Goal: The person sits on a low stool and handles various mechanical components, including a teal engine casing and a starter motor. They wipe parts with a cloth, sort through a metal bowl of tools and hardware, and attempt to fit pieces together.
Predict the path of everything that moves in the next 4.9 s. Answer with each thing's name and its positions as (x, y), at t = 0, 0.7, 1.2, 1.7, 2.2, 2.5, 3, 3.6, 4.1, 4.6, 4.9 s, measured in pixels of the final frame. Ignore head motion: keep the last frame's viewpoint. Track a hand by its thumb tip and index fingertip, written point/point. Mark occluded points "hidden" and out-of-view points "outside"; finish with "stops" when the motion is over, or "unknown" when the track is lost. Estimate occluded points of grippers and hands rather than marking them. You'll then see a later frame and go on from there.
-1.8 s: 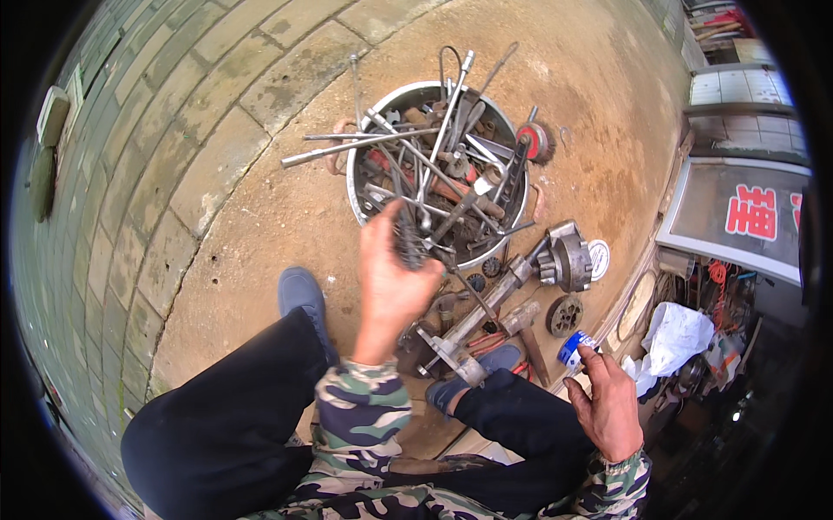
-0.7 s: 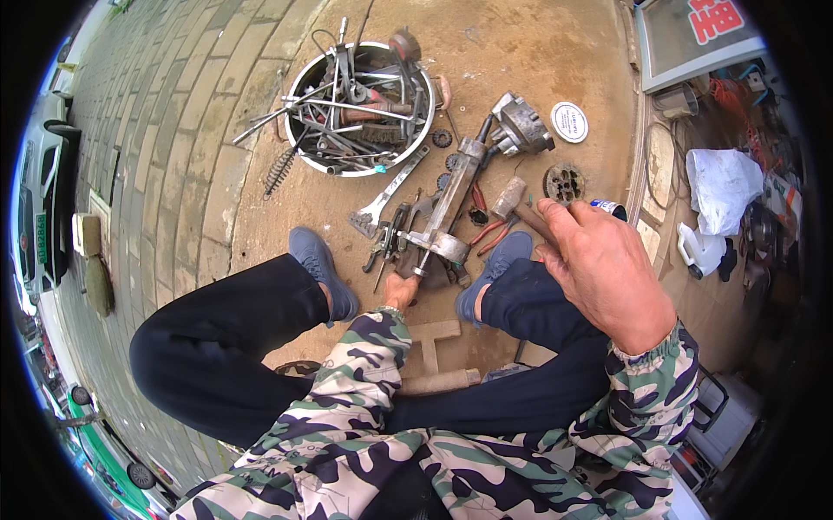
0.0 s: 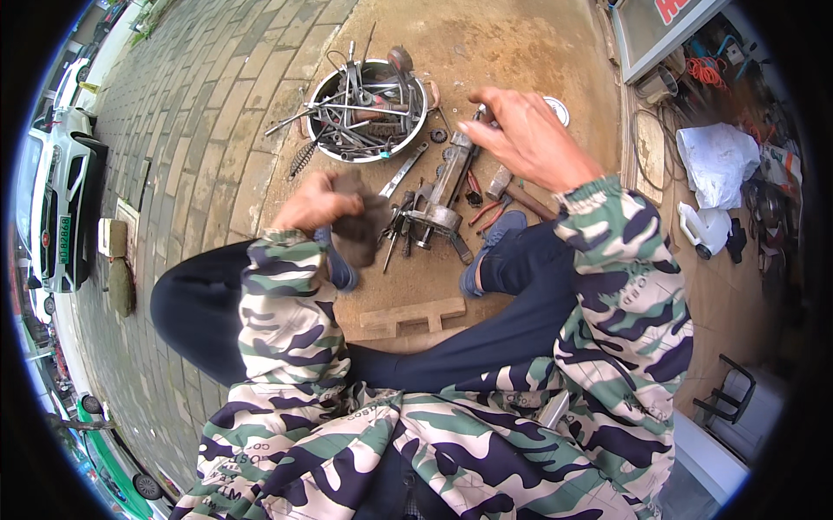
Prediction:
brown cloth rag: (357, 221) (336, 113) (390, 110) (435, 119) (435, 129) (460, 147) (384, 137) (482, 162) (430, 141) (587, 35) (515, 82)
left hand: (360, 207)/(363, 190) (330, 36)/(381, 13) (364, 100)/(417, 89) (444, 114)/(480, 118) (484, 153)/(477, 117) (487, 153)/(471, 134) (422, 121)/(425, 120) (473, 196)/(458, 129) (395, 135)/(395, 118) (336, 24)/outside (316, 67)/(312, 61)
right hand: (466, 127)/(475, 95) (385, 80)/(365, 63) (389, 104)/(413, 84) (454, 129)/(462, 121) (467, 119)/(463, 119) (488, 90)/(505, 76) (425, 165)/(440, 118) (461, 110)/(436, 128) (427, 141)/(398, 130) (583, 62)/(573, 39) (548, 122)/(544, 81)

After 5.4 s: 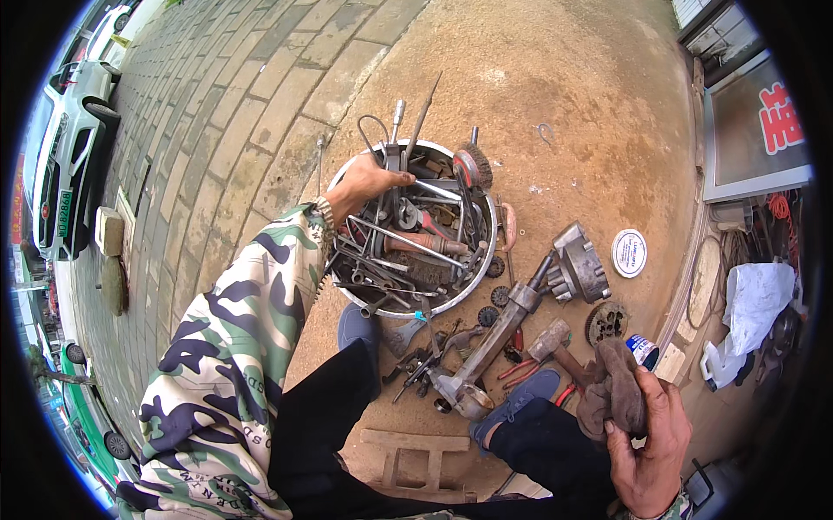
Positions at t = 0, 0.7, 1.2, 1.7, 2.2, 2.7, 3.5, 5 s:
brown cloth rag: (612, 393) (607, 390) (609, 391) (597, 381) (485, 348) (396, 429) stops
large steel scissors: (388, 162) (357, 224) (346, 198) (278, 190) (83, 272) (339, 485) (552, 478) (545, 394)
T-handle socket wrench: (394, 136) (366, 183) (357, 160) (357, 160) hidden hidden hidden (385, 149)
long rusty rod with loop end: (422, 117) (367, 151) (405, 137) stops
left hand: (407, 179)/(398, 169) (371, 241)/(370, 222) (330, 167)/(350, 180) (231, 128)/(287, 136) (42, 177)/(96, 136) (216, 383)/(307, 388) (460, 475)/(460, 453) (395, 171)/(391, 169)
right hand: (619, 430)/(642, 370) (611, 422)/(632, 366) (604, 427)/(626, 372) (590, 444)/(618, 385) (482, 442)/(502, 389) (429, 517)/(466, 460) (513, 506)/(499, 475) (560, 425)/(573, 405)

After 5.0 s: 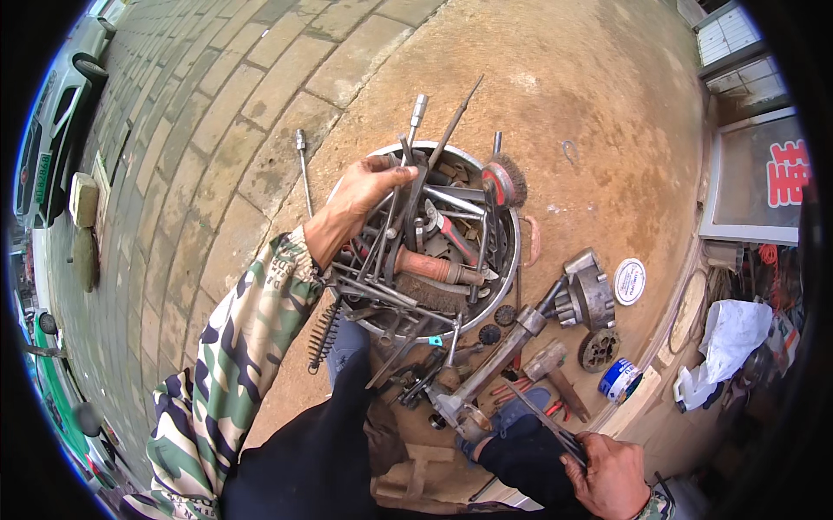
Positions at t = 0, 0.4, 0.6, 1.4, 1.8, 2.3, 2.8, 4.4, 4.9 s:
large steel scissors: (557, 429) (552, 421) (551, 418) (461, 275) (446, 277) (406, 284) stops
T-handle socket wrench: (409, 146) (412, 160) (369, 191) (290, 293) (291, 306) (301, 318) (305, 322) (293, 325) (288, 322)
long rusty rod with loop end: (449, 130) (471, 150) (462, 171) (439, 236) stops
left hand: (420, 175)/(410, 168) (438, 227)/(433, 180) (410, 262)/(402, 238) (350, 300)/(352, 296) (353, 303)/(353, 299) (352, 307)/(355, 301) (353, 309)/(357, 301) (342, 313)/(348, 305) (342, 311)/(348, 303)
right hand: (569, 458)/(581, 439) (568, 452)/(578, 432) (567, 450)/(576, 425) (476, 309)/(479, 283) (446, 324)/(469, 285) (406, 220)/(412, 192) (423, 230)/(411, 213) (409, 255)/(397, 248) (437, 210)/(439, 191)

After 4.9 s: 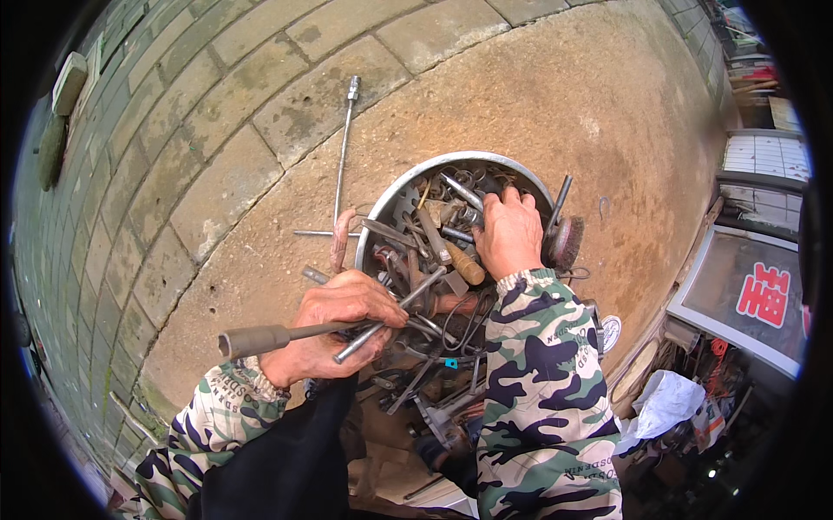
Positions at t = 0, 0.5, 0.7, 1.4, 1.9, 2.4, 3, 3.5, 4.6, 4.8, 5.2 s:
T-handle socket wrench: (312, 330) (311, 330) (302, 322) (294, 305) (293, 295) (283, 265) (340, 172) hidden (453, 211) stops
spring-handled chipping hammer: (348, 389) (348, 389) (348, 389) (348, 389) (348, 389) (348, 389) (366, 336) (467, 146) (430, 129) stops
bent chrome socket bar: hidden hidden hidden (413, 320) (413, 320) (413, 320) (445, 316) (495, 265) (466, 246) stops
left hand: (387, 329)/(399, 323) (386, 331)/(395, 324) (387, 331)/(389, 319) (377, 321)/(373, 300) (377, 316)/(369, 291) (354, 313)/(338, 277) (365, 366)/(366, 274) (460, 185)/(418, 114) (373, 334)/(363, 304) (381, 344)/(381, 313) (390, 316)/(392, 306)
right hand: (483, 228)/(491, 209) (493, 282)/(488, 262) (516, 311)/(527, 293) (519, 290)/(525, 284) (505, 288)/(513, 278) (492, 340)/(502, 330) (477, 355)/(489, 333) (550, 277)/(533, 278) (473, 342)/(485, 322) (456, 335)/(473, 317) (461, 328)/(467, 330)

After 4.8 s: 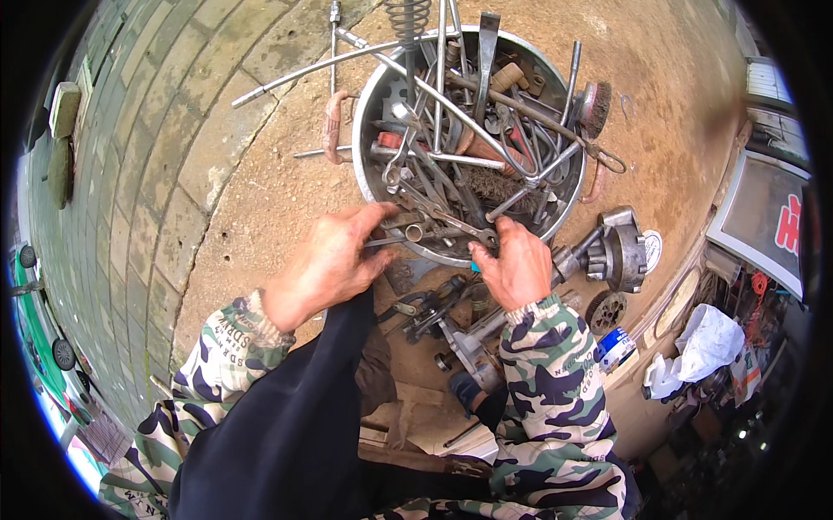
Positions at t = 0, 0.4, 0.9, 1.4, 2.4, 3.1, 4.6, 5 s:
red-handled wire brush: (471, 179) (471, 179) (471, 179) (471, 179) (471, 179) (471, 179) (539, 42) (498, 73)
orange-handled tool: (489, 149) (489, 149) (489, 149) (489, 149) (487, 175) (572, 158) (533, 204) (521, 204)
bunch of steel spanners: (440, 224) (443, 213) (387, 148) (392, 167) (396, 161) stops
bent chrome socket bar: (458, 112) (458, 112) (464, 57) (439, 47) stops
left hand: (392, 255)/(390, 220) (395, 217)/(396, 204) (358, 113)/(353, 115) (340, 125)/(331, 99) (333, 159)/(329, 142) (439, 278)/(461, 256) (437, 251)/(469, 222) (442, 201)/(474, 170)
right hand: (481, 245)/(498, 224) (483, 232)/(491, 236) (520, 73)/(494, 88) (457, 241)/(468, 222) (487, 196)/(505, 178) (570, 181)/(595, 177) (618, 135)/(646, 109) (521, 233)/(547, 216)

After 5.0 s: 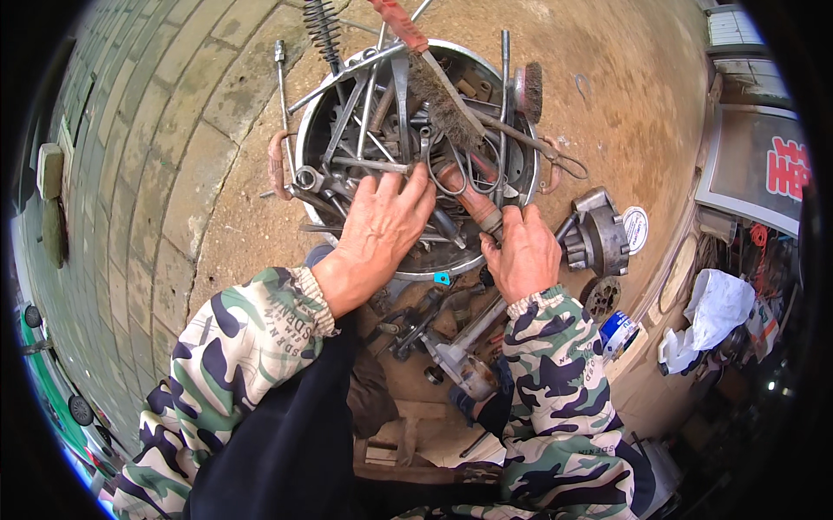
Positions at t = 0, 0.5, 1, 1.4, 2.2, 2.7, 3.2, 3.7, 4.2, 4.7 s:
red-handled wire brush: (436, 78) (436, 78) (436, 78) (436, 78) (436, 78) (436, 78) (436, 78) (436, 78) (455, 51) (448, 52)
orange-handled tool: (479, 208) (490, 219) (482, 247) (492, 250) (500, 239) (468, 249) (478, 211) (472, 204) stops
bunch of steel spanners: (332, 192) (387, 217) (379, 217) (377, 221) (373, 284) (339, 266) (334, 241) (319, 219) (315, 223) (326, 217)
flat steel pry bar: (402, 104) (402, 104) (402, 104) (402, 104) (402, 104) (402, 104) (402, 104) (395, 127) (436, 85) (455, 93)
left hand: (398, 220)/(423, 184) (357, 239)/(359, 233) (368, 267)/(392, 217) (372, 235)/(374, 228) (346, 276)/(367, 250) (324, 272)/(340, 251) (337, 248)/(334, 245) (343, 248)/(340, 244) (345, 248)/(343, 243) (331, 258)/(360, 228)
right hand: (484, 237)/(507, 215) (490, 249)/(511, 245) (483, 275)/(502, 257) (493, 283)/(515, 260) (503, 270)/(520, 243) (472, 281)/(487, 259) (497, 214)/(513, 191) (405, 189)/(429, 184) (485, 155)/(500, 159) (495, 150)/(527, 139)

